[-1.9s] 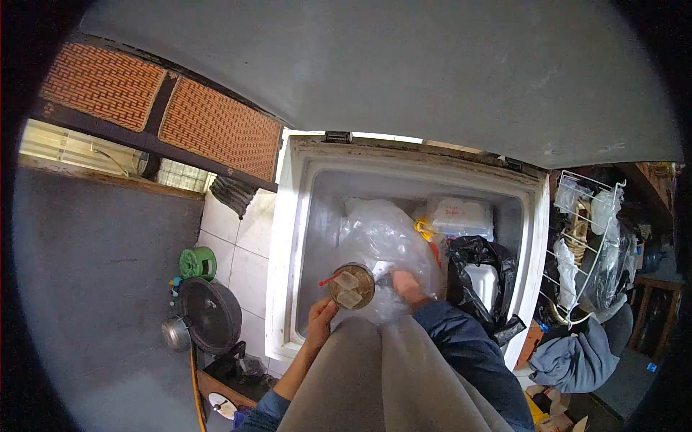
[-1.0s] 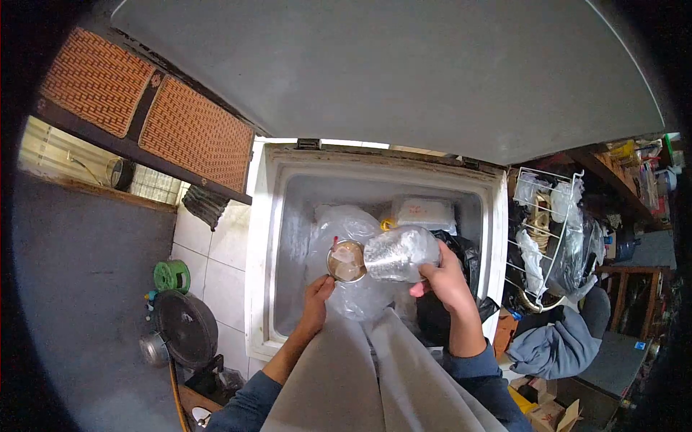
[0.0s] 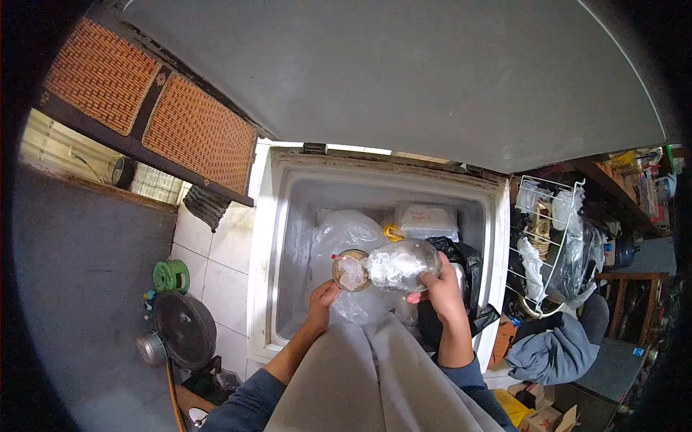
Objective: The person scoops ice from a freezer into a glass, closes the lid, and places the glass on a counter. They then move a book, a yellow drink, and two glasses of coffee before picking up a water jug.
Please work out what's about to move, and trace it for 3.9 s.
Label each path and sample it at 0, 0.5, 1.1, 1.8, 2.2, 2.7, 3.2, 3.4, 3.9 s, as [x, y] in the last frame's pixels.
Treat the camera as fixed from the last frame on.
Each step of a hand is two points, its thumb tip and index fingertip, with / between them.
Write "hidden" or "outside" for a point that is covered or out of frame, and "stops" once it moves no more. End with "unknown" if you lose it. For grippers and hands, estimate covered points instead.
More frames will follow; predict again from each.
glass mug of coffee with red straw: [351, 271] [350, 271] [351, 277] [370, 349] outside [508, 423] [589, 378] [609, 364] [643, 308]
metal ice scoop: [403, 266] [410, 264] [432, 274] [485, 386] outside outside [574, 413] [599, 396] [615, 365]
left hand: [335, 285]/[343, 285] [332, 287]/[342, 287] [328, 297]/[338, 306] [339, 369]/[334, 384] outside [495, 429]/outside [585, 386]/[578, 393] [605, 371]/[598, 380] [643, 309]/[638, 319]
right hand: [422, 275]/[421, 253] [429, 275]/[428, 253] [448, 293]/[451, 270] [493, 407]/[501, 381] outside outside [574, 422]/[575, 411] [599, 405]/[600, 394] [616, 374]/[615, 365]

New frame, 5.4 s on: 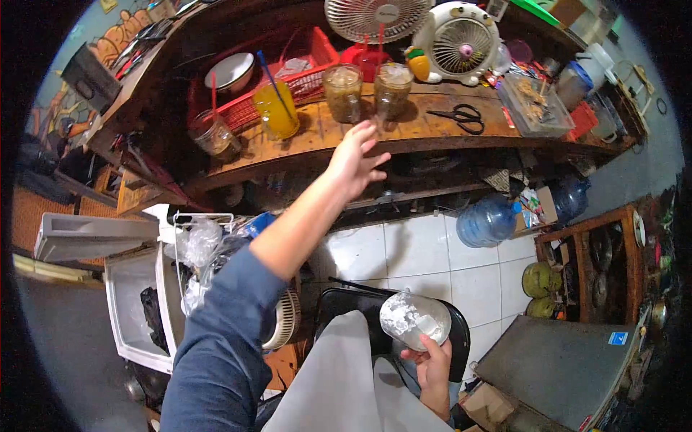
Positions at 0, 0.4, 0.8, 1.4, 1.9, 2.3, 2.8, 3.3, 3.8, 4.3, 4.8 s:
metal ice scoop: [415, 321] [389, 318] [378, 339] [213, 379] [148, 404] [120, 373] [151, 310] [164, 309] [166, 313] [168, 316] [170, 319]
glass mug of coffee with red straw: [215, 136] [210, 135] [207, 145] [164, 392] [152, 411] [132, 383] [117, 330] [133, 291] [124, 305] [128, 311] [124, 312]
left hand: [367, 126]/[363, 125] [240, 128]/[236, 134] [208, 151]/[218, 152] [157, 393]/[168, 403] [153, 411]/[161, 411] [134, 384]/[138, 390] [117, 336]/[123, 334] [133, 302]/[136, 301] [120, 312]/[125, 311] stops
right hand: [426, 336]/[425, 322] [400, 335]/[402, 319] [390, 353]/[392, 338] [224, 394]/[223, 370] [152, 405]/[148, 395] [122, 375]/[118, 365] [154, 310]/[155, 303] [164, 297]/[168, 296] [163, 299]/[166, 297] [169, 305]/[171, 301] [171, 321]/[175, 319]

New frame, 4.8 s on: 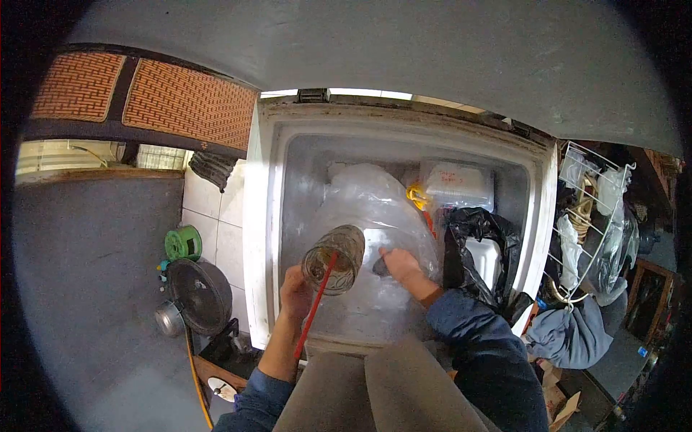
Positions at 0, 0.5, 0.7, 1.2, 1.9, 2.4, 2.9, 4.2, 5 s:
metal ice scoop: [377, 253] [382, 244] [378, 246] [373, 253] [368, 251] [415, 261] [423, 254] [360, 249] hidden
glass mug of coffee with red straw: [333, 260] [332, 259] [335, 260] [330, 258] [324, 256] [353, 242] [367, 247] [324, 238] [325, 238]
clear plastic bag of ice: [378, 232] [377, 231] [374, 231] [372, 227] [372, 227] [372, 227] [372, 227] [372, 227] [380, 218]
left hand: [299, 270]/[320, 262] [299, 272]/[319, 264] [300, 271]/[322, 265] [297, 271]/[315, 266] [285, 273]/[305, 263] [323, 262]/[335, 253] [344, 257]/[340, 269] [300, 252]/[304, 266] [300, 256]/[315, 243]
right hand: [385, 257]/[386, 254] [396, 232]/[399, 229] [384, 241]/[392, 244] [383, 256]/[384, 253] [372, 260]/[379, 263] [431, 266]/[431, 264] [446, 271]/[448, 257] [370, 248]/[367, 243] [371, 200]/[373, 185]

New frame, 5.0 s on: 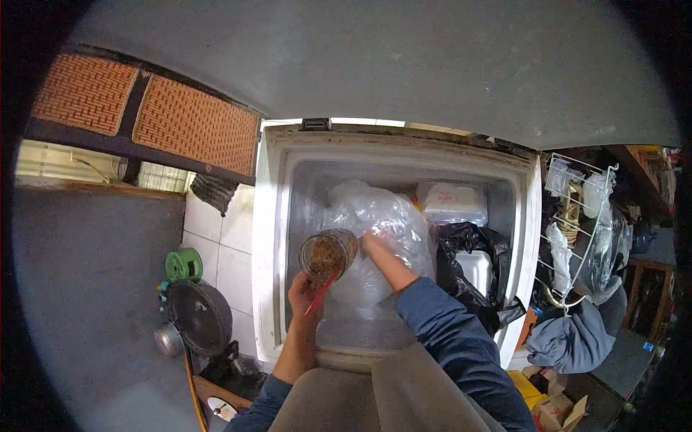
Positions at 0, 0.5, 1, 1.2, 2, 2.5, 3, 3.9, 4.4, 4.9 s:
metal ice scoop: hidden hidden [375, 257] [375, 257] [375, 257] [375, 257] [375, 265] [358, 264] [406, 267] [414, 275]
glass mug of coffee with red straw: [328, 255] [321, 265] [325, 272] [330, 272] [328, 273] [330, 273] [331, 272] [326, 268] [337, 265] [371, 259]
left hand: [304, 271]/[318, 260] [294, 282]/[309, 272] [297, 285]/[312, 279] [301, 284]/[316, 280] [300, 285]/[316, 279] [302, 285]/[317, 280] [302, 287]/[317, 282] [296, 282]/[313, 278] [309, 276]/[324, 274] [348, 266]/[344, 282]
right hand: [369, 221]/[371, 207] [365, 223]/[367, 211] [390, 245]/[392, 235] [410, 266]/[412, 256] [400, 266]/[400, 259] [400, 259]/[400, 254] [381, 269]/[380, 266] [364, 272]/[357, 268] [424, 255]/[416, 248] [448, 261]/[451, 236]

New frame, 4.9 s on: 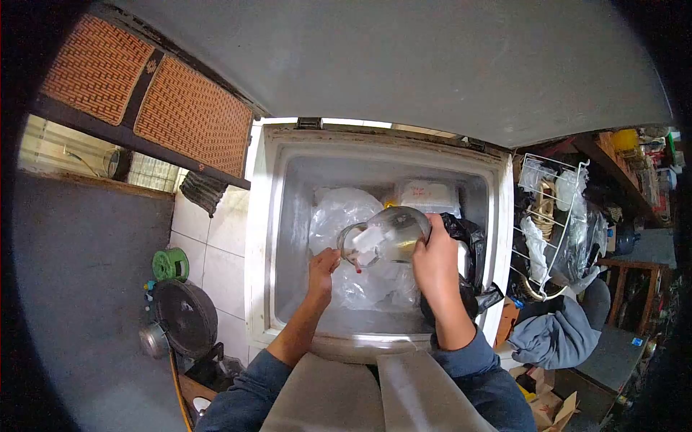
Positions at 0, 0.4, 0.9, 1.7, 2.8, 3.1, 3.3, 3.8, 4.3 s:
metal ice scoop: [394, 234] [405, 234] [361, 222] hidden [358, 248] [355, 263] [353, 265] [352, 262] [351, 259]
glass mug of coffee with red straw: [356, 245] [337, 247] [326, 250] [324, 251] [324, 250] [325, 250] [324, 250] [317, 248] [313, 243]
left hand: [335, 251]/[331, 266] [313, 259]/[325, 257] [305, 263]/[315, 260] [300, 266]/[310, 261] [304, 263]/[309, 266] [300, 260]/[313, 258] [300, 263]/[309, 263] [295, 263]/[306, 256] [293, 258]/[304, 254]
right hand: [425, 239]/[427, 218] [424, 247]/[430, 223] [364, 243]/[365, 242] [324, 259]/[321, 255] [366, 245]/[366, 246] [363, 274]/[364, 270] [361, 276]/[361, 270] [337, 270]/[339, 267] [357, 255]/[361, 255]

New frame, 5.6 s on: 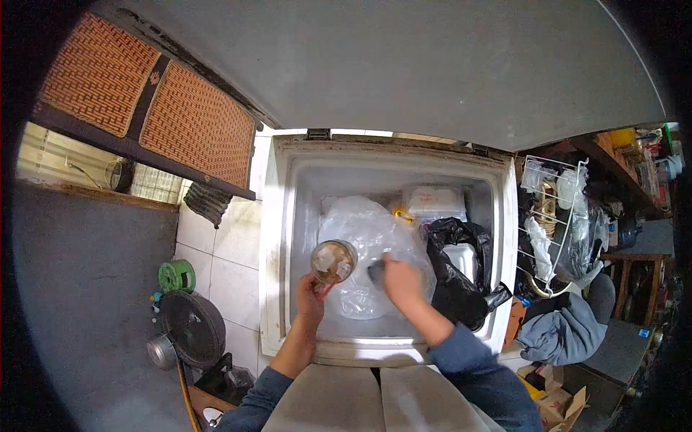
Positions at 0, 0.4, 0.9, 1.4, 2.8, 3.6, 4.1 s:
metal ice scoop: [377, 273] [332, 221] [344, 228] [346, 237] hidden hidden hidden
glass mug of coffee with red straw: [333, 261] [322, 265] [322, 266] [322, 268] [315, 285] [306, 281] [302, 285]
clear plastic bag of ice: [370, 248] [353, 233] [355, 237] [353, 242] stops
left hand: [315, 275]/[328, 272] [301, 281]/[313, 276] [302, 280]/[313, 276] [297, 283]/[309, 277] [293, 298]/[308, 295] [285, 295]/[297, 298] [282, 300]/[292, 306]
right hand: [390, 266]/[389, 256] [345, 217]/[339, 207] [353, 234]/[351, 224] [359, 239]/[352, 225] [346, 284]/[341, 277] [329, 293]/[325, 285] [337, 286]/[336, 285]

